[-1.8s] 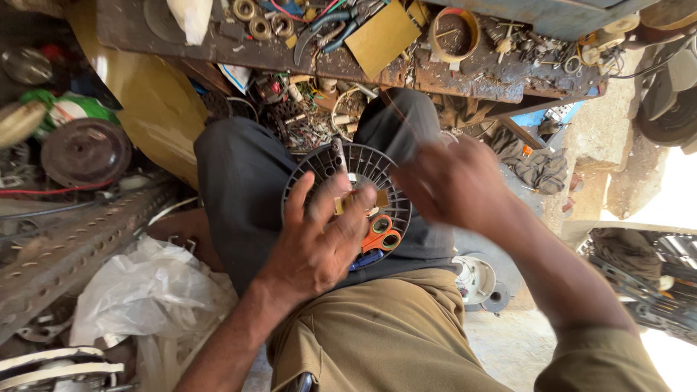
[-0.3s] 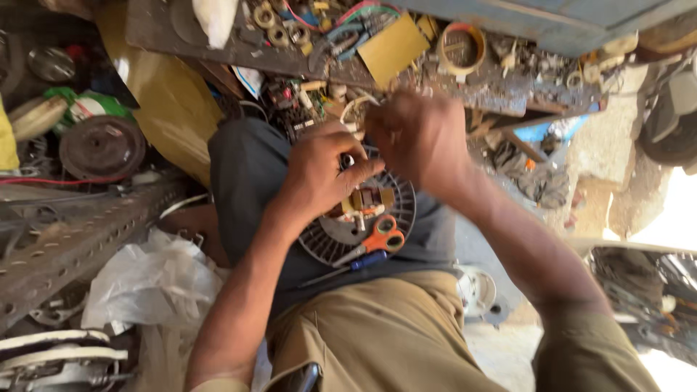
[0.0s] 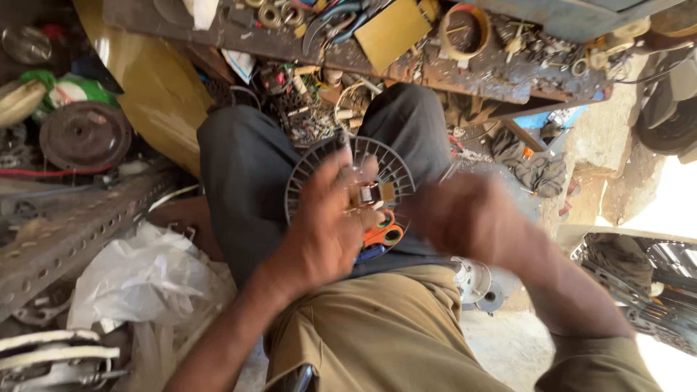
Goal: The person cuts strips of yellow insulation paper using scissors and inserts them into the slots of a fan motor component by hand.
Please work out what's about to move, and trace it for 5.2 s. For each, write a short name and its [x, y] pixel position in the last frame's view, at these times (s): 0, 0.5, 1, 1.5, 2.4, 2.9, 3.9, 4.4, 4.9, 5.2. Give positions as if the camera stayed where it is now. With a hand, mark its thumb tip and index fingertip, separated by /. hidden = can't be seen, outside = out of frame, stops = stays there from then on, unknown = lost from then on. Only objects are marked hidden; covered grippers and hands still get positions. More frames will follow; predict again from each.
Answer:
fan motor stator with shaft: [368, 195] [368, 195] [368, 195] [368, 195] [368, 195] [368, 195] [358, 195] [360, 205] [362, 205] [345, 196]
left hand: [364, 207]/[362, 180] [342, 184]/[347, 175] [368, 165]/[354, 159] [361, 186]/[357, 176] [346, 189]/[345, 184] [366, 172]/[354, 168] [357, 211]/[338, 164] [345, 195]/[333, 157] [320, 212]/[298, 156] [332, 223]/[310, 180]
right hand: [415, 224]/[408, 213] [386, 234]/[380, 229] [378, 165]/[374, 156] [368, 139]/[368, 135] [391, 239]/[390, 228] [371, 147]/[374, 144] [405, 112]/[402, 103] [382, 164]/[366, 165] [389, 168]/[374, 164] [365, 206]/[355, 179]

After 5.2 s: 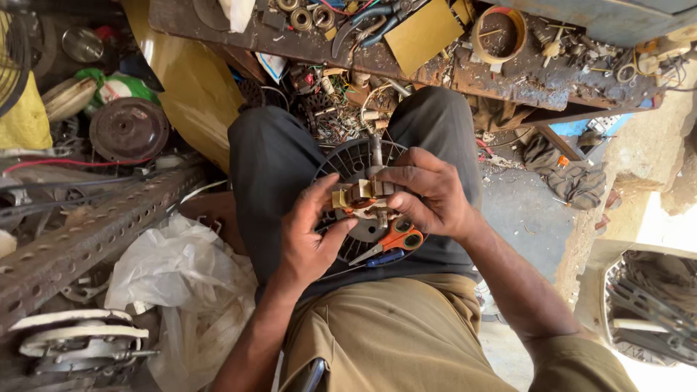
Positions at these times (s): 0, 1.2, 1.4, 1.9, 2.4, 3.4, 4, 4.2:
large printed yellow insulation sheet: [194, 93] [194, 93] [194, 93] [194, 93] [177, 133] [126, 39] [216, 111] [221, 110]
small square of yellow paper: [424, 36] [424, 36] [424, 36] [424, 36] [424, 36] [424, 36] [430, 31] [437, 30]
left hand: [353, 219]/[335, 175] [329, 192]/[316, 160] [283, 181]/[279, 163] [237, 192]/[232, 187] [209, 150]/[207, 146] [80, 83]/[65, 83] [192, 171]/[183, 166] [195, 170]/[186, 163]
right hand: [389, 205]/[381, 177] [480, 116]/[489, 101] [460, 49]/[482, 32] [443, 76]/[458, 62] [386, 206]/[385, 191] [432, 149]/[443, 128] [434, 37]/outside [456, 30]/[505, 2]

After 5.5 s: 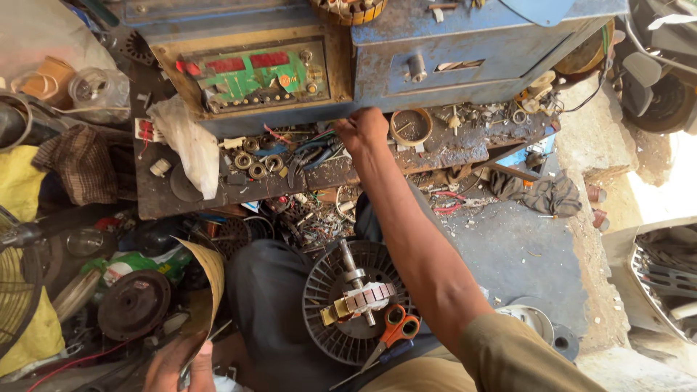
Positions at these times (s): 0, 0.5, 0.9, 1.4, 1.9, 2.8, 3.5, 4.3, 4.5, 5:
orange-handled scissors: [393, 332] [393, 332] [393, 332] [393, 332] [393, 332] [393, 332] [368, 346] [285, 391] [295, 384] [276, 390]
large printed yellow insulation sheet: [211, 278] [208, 277] outside outside [144, 338] [168, 377] [195, 334] [197, 341] [201, 340] [203, 335]
left hand: [208, 343]/[199, 338] [191, 344]/[186, 338] outside outside outside [125, 344]/[123, 348] outside/[108, 391] outside outside outside
right hand: [359, 107]/[355, 104] [366, 117]/[356, 120] [403, 202]/[395, 178] outside/[148, 323] [132, 355]/[131, 295] [188, 357]/[162, 320] [385, 359]/[350, 350] outside outside outside

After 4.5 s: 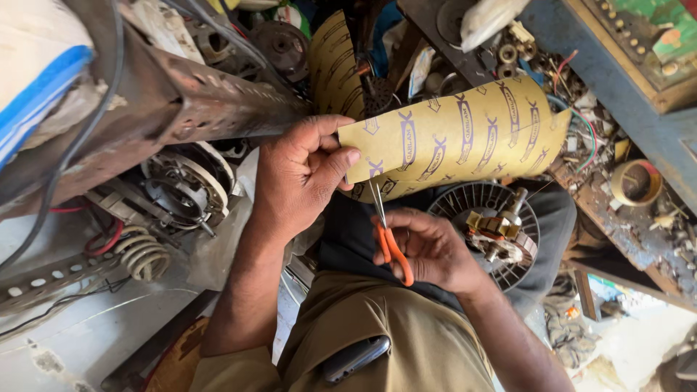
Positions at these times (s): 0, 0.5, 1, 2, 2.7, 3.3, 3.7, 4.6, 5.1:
orange-handled scissors: [388, 237] [376, 225] [378, 216] [389, 212] [386, 222] [381, 214] [378, 212] [367, 194] [348, 173]
large printed yellow insulation sheet: [455, 139] [462, 139] [463, 141] [473, 132] [451, 134] [458, 134] [454, 134] [452, 126] [401, 113]
yellow insulation paper strip: hidden hidden hidden [377, 166] [319, 147] [323, 146] [324, 149] [312, 149] [278, 127]
left hand: [354, 151]/[353, 124] [361, 154]/[359, 129] [371, 162]/[370, 135] [392, 178]/[389, 147] [354, 147]/[358, 122] [360, 150]/[358, 136] [361, 153]/[361, 136] [350, 150]/[346, 130] [320, 131]/[315, 115]
right hand: [395, 270]/[375, 219] [384, 258]/[369, 207] [389, 248]/[377, 201] [400, 244]/[383, 197] [395, 256]/[377, 207] [390, 250]/[371, 200] [386, 246]/[370, 199] [375, 225]/[363, 179] [361, 201]/[346, 156]

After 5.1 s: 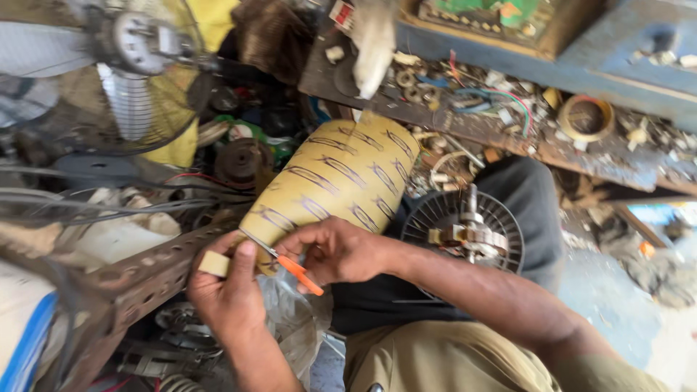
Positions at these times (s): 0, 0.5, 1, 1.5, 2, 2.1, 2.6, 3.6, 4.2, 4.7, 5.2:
orange-handled scissors: [288, 265] [418, 340] hidden hidden hidden hidden hidden [515, 297] stops
large printed yellow insulation sheet: [338, 180] [413, 151] stops
yellow insulation paper strip: [215, 264] [276, 259] [366, 277] [444, 293] hidden hidden hidden hidden hidden [450, 281] [483, 287]
yellow insulation paper strip: [265, 261] [316, 266] [507, 303] [481, 280] [487, 274] [484, 270] [496, 259] [496, 249] [499, 274] [499, 261] [496, 313]
left hand: [249, 247]/[239, 238] [306, 252]/[297, 243] [472, 311]/[496, 301] [468, 285]/[466, 272] [476, 282]/[468, 260] [470, 271]/[466, 257] [500, 276]/[496, 251] [461, 252]/[462, 233] [423, 292]/[419, 275] [442, 295]/[441, 282] [476, 305]/[488, 285]
right hand: [305, 282]/[275, 255] [444, 356]/[425, 325] [527, 293]/[496, 280] [501, 286]/[499, 278] [508, 284]/[509, 276] [504, 284]/[506, 275] [504, 276]/[507, 261] [497, 268]/[519, 233] [487, 275]/[502, 263] [493, 276]/[504, 258] [507, 292]/[486, 287]

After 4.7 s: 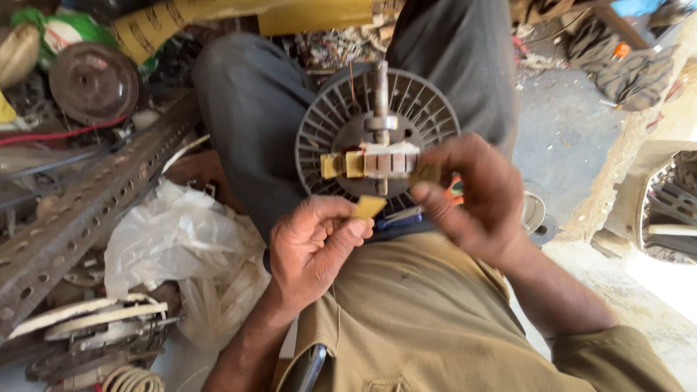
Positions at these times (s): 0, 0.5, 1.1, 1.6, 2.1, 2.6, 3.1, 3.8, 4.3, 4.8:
fan motor stator with shaft: [376, 162] [376, 162] [376, 162] [376, 162] [376, 162] [395, 164] [380, 167] [421, 152] [424, 155] [409, 151]
yellow insulation paper strip: [368, 207] [409, 208] [406, 203] [427, 184] [428, 182] [426, 170] [417, 162] hidden hidden hidden
yellow insulation paper strip: [426, 173] [426, 235] hidden hidden hidden hidden hidden hidden hidden hidden
left hand: [360, 227]/[356, 211] [401, 232]/[411, 211] [382, 206]/[383, 193] [431, 202]/[424, 179] [414, 191]/[422, 170] [411, 179]/[414, 102] [392, 187]/[359, 104] [420, 173]/[402, 175] [408, 173]/[383, 177] [397, 193]/[388, 190]
right hand: [419, 193]/[431, 169] [439, 206]/[414, 203] [422, 223]/[416, 201] [433, 196]/[420, 177] [422, 203]/[424, 176] [425, 190]/[430, 152] [414, 186]/[416, 151] [415, 186]/[413, 143] stops

